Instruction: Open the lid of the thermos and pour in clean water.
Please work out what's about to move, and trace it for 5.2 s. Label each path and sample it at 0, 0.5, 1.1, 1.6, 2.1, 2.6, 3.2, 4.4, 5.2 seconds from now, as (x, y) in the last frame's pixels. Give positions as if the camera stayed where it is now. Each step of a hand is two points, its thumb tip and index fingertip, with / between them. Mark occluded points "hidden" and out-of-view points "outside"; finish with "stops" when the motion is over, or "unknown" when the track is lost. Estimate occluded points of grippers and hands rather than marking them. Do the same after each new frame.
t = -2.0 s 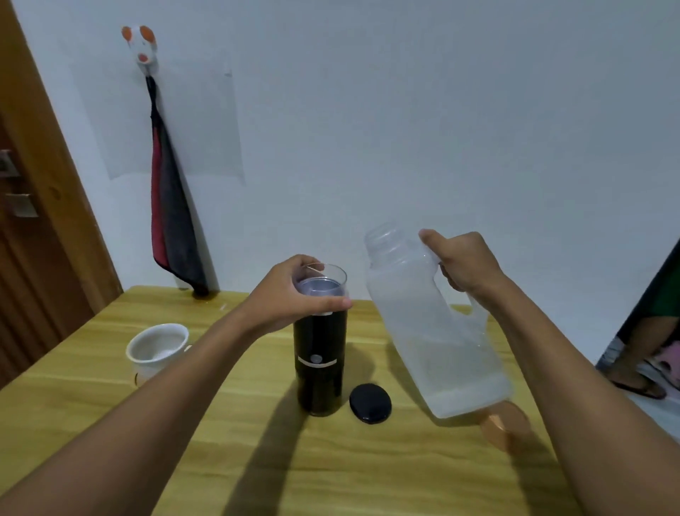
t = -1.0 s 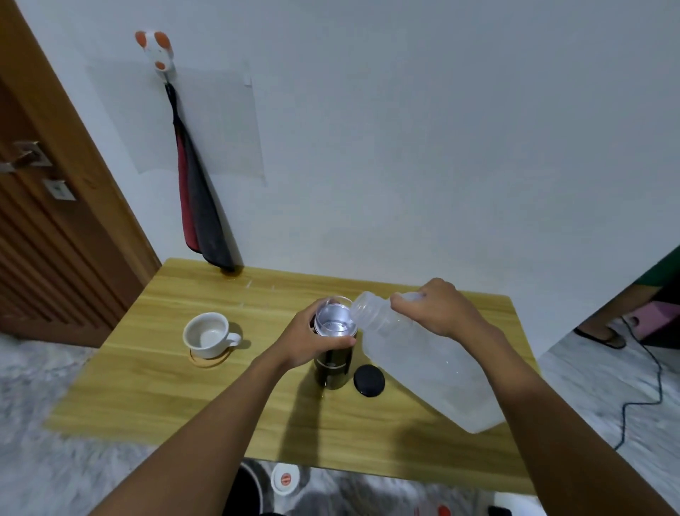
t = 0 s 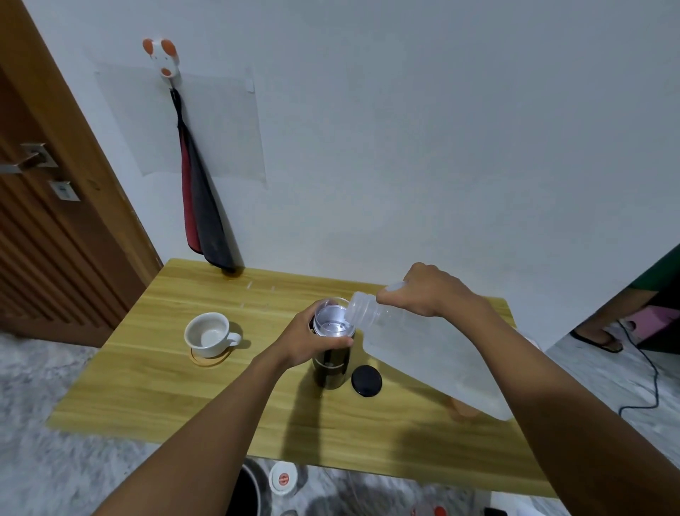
translucent plastic water jug: (430, 353) (433, 349) (433, 347) (434, 346) (434, 347) (434, 346) (430, 351) (440, 341) (441, 343)
orange jug cap: (465, 409) (465, 409) (465, 409) (465, 409) (465, 409) (465, 409) (465, 409) (465, 409) (487, 377)
left hand: (352, 343)/(343, 308) (352, 343)/(344, 307) (352, 343)/(343, 306) (351, 343)/(345, 306) (352, 344)/(344, 307) (352, 343)/(343, 306) (352, 344)/(344, 307) (444, 339)/(434, 292) (452, 336)/(444, 296)
right hand: (378, 298)/(409, 298) (375, 294)/(408, 293) (373, 292)/(407, 291) (371, 292)/(404, 291) (372, 291)/(404, 290) (371, 292)/(403, 289) (388, 296)/(423, 296) (475, 298)/(465, 315) (475, 377)/(478, 377)

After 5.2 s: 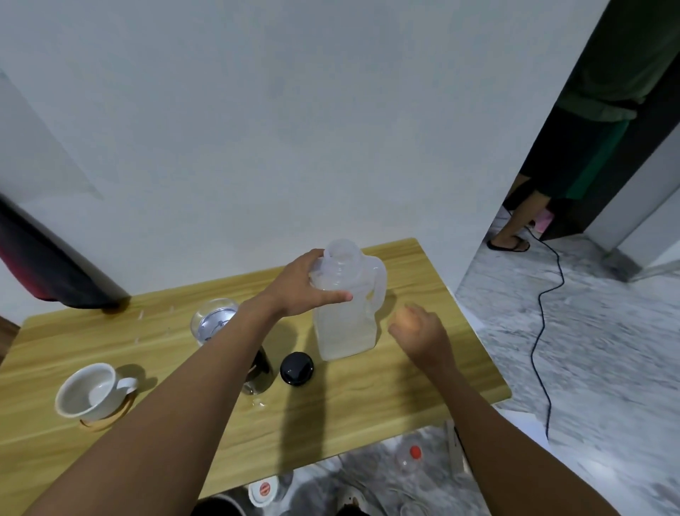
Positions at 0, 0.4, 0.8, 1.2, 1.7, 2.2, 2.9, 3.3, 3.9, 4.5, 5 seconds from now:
translucent plastic water jug: (345, 306) (345, 310) (344, 312) (344, 315) (345, 317) (344, 317) (345, 310) (345, 282) (341, 241) (337, 261) (337, 261)
orange jug cap: (406, 320) (358, 244) (339, 257) (341, 259) (342, 263) (342, 256) (342, 245) (342, 215) (336, 177) (335, 194) (335, 194)
left hand: (351, 296)/(337, 257) (351, 296)/(334, 262) (349, 290)/(338, 247) (351, 290)/(338, 244) (352, 293)/(342, 252) (352, 292)/(340, 247) (344, 307)/(323, 269) (346, 271)/(330, 246) (343, 228)/(323, 204) (298, 251)/(276, 223) (242, 337)/(196, 292)
right hand: (395, 325)/(400, 323) (344, 255)/(355, 221) (327, 268)/(329, 228) (318, 268)/(343, 233) (358, 238)/(359, 226) (335, 273)/(347, 231) (368, 283)/(371, 262) (370, 246)/(368, 236) (362, 207)/(361, 199) (323, 258)/(321, 236) (283, 377)/(287, 338)

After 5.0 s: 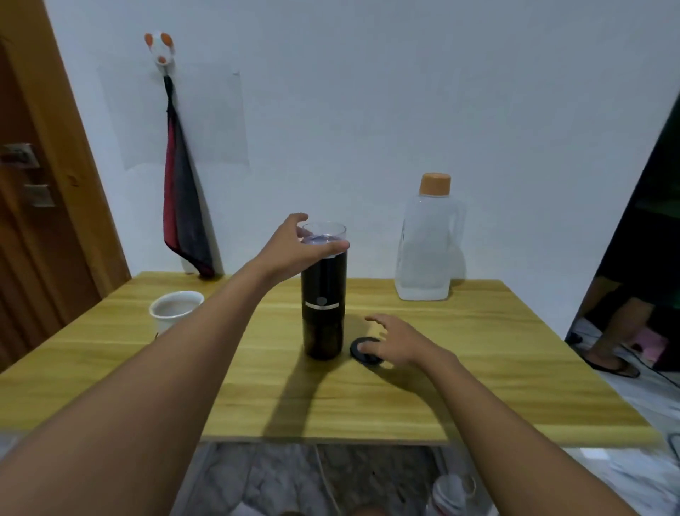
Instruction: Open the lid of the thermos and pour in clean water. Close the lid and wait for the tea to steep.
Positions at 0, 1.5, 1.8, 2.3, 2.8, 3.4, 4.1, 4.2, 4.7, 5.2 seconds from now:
round black thermos lid: (367, 350) (325, 228) stops
left hand: (345, 243)/(309, 216) (336, 257)/(316, 237) (336, 257)/(317, 237) (338, 256)/(315, 238) (337, 256)/(314, 238) (337, 257)/(314, 239) (286, 339)/(275, 327) (282, 345)/(272, 337) (283, 348)/(272, 342) (285, 348)/(272, 343)
right hand: (356, 344)/(363, 315) (308, 227)/(318, 223) (311, 228)/(317, 225) (344, 284)/(355, 258) (321, 302)/(341, 268) (321, 302)/(342, 268) (355, 347)/(363, 334) (353, 348)/(363, 335) stops

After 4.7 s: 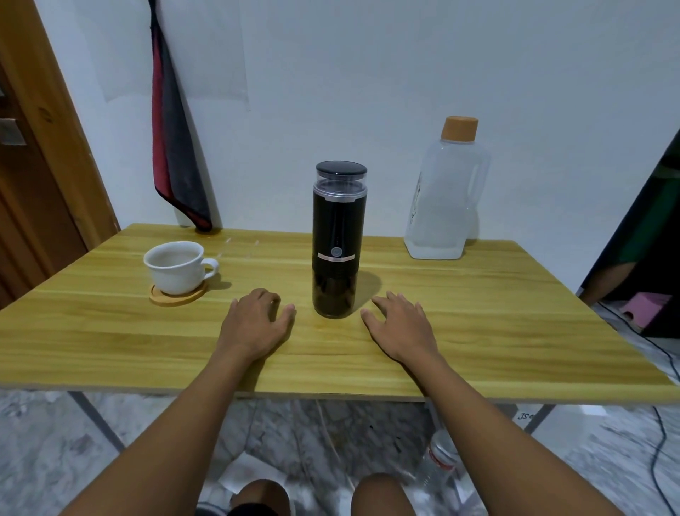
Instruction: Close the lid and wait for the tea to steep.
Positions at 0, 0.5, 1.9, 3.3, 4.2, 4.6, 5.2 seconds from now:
left hand: (291, 303)/(278, 298) (293, 303)/(278, 298) (295, 308)/(277, 286) (296, 308)/(278, 291) (297, 309)/(291, 291) stops

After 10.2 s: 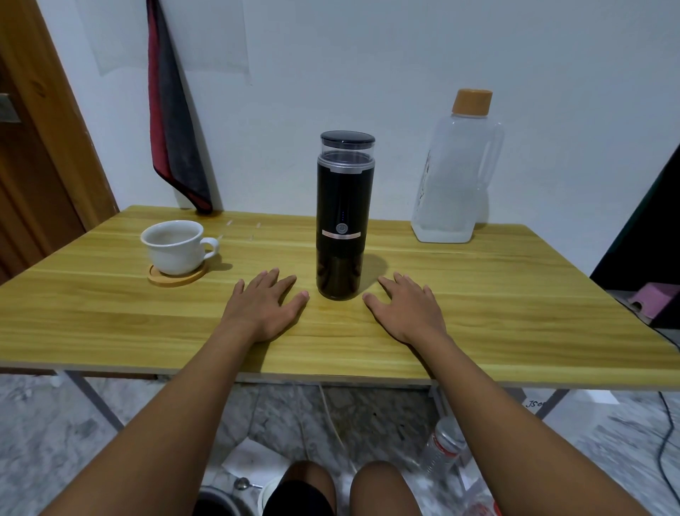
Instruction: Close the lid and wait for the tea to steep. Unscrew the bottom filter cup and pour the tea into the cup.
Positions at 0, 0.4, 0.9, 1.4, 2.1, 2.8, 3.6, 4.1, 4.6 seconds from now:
left hand: (304, 291)/(294, 272) (304, 291)/(294, 272) (305, 291)/(294, 272) (305, 291)/(294, 272) (305, 291)/(293, 272) (304, 290)/(294, 272) (329, 260)/(305, 229) (351, 252)/(333, 215) (352, 251)/(333, 216)
right hand: (366, 292)/(380, 275) (366, 292)/(380, 275) (366, 292)/(380, 274) (366, 292)/(380, 274) (367, 291)/(380, 275) (366, 292)/(380, 275) (384, 268)/(381, 266) (338, 227)/(367, 174) (337, 228)/(362, 177)

